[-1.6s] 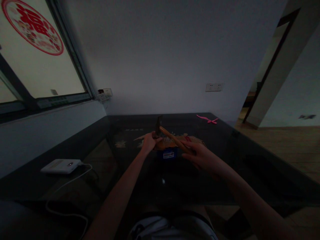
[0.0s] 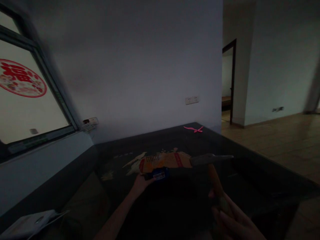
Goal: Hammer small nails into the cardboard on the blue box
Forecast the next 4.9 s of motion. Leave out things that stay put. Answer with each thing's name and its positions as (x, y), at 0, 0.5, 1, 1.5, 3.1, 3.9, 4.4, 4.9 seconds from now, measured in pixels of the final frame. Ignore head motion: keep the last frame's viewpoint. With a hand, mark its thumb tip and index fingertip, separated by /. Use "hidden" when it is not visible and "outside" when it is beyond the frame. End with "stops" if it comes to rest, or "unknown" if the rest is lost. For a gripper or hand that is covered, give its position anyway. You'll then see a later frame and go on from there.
wooden-handled hammer: hidden hidden (206, 174) (192, 165) stops
small blue box: (157, 175) (172, 163) (185, 154) stops
brown cardboard piece with red print: (167, 161) (181, 151) (192, 143) stops
bunch of small nails: (153, 159) (167, 150) (181, 142) stops

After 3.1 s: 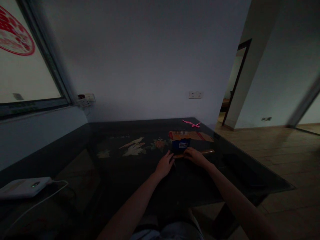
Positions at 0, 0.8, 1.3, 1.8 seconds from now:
left hand: (174, 160)/(175, 154) (159, 147)/(163, 145) unknown
right hand: (184, 157)/(183, 154) (161, 149)/(159, 144) unknown

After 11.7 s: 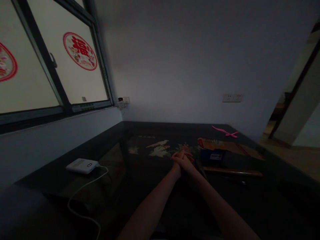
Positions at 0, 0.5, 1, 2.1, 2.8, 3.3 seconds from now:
wooden-handled hammer: (226, 171) (226, 171) (226, 171) (202, 179) (167, 161) (162, 148)

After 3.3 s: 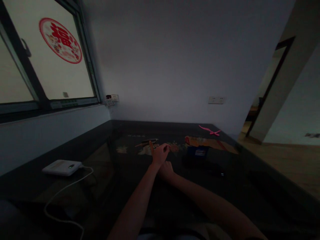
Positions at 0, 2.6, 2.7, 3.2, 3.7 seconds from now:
small blue box: (198, 152) (185, 159) (183, 161) (184, 175) (183, 175)
brown cardboard piece with red print: (210, 144) (196, 148) (195, 151) (199, 163) (199, 163)
bunch of small nails: (197, 140) (182, 143) (181, 145) (182, 155) (182, 155)
left hand: (168, 147)/(171, 147) (174, 147)/(173, 140) (173, 149)/(173, 144) (168, 160)/(169, 154) (175, 156)/(175, 152)
right hand: (156, 170)/(157, 166) (193, 152)/(192, 150) (193, 153)/(191, 152) (201, 178)/(196, 171) (191, 157)/(188, 154)

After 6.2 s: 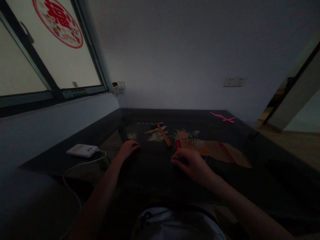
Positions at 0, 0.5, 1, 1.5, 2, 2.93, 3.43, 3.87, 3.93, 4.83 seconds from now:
left hand: (139, 146)/(139, 146) (138, 146)/(139, 146) (144, 148)/(146, 145) (146, 151)/(148, 144) (150, 148)/(154, 143) unknown
right hand: (172, 162)/(173, 163) (141, 153)/(142, 150) (153, 170)/(152, 166) (207, 189)/(203, 192) (201, 144)/(197, 140) (195, 139)/(195, 142) (187, 145)/(187, 149) (147, 157)/(148, 156) (146, 153)/(147, 152) (159, 166)/(155, 162)

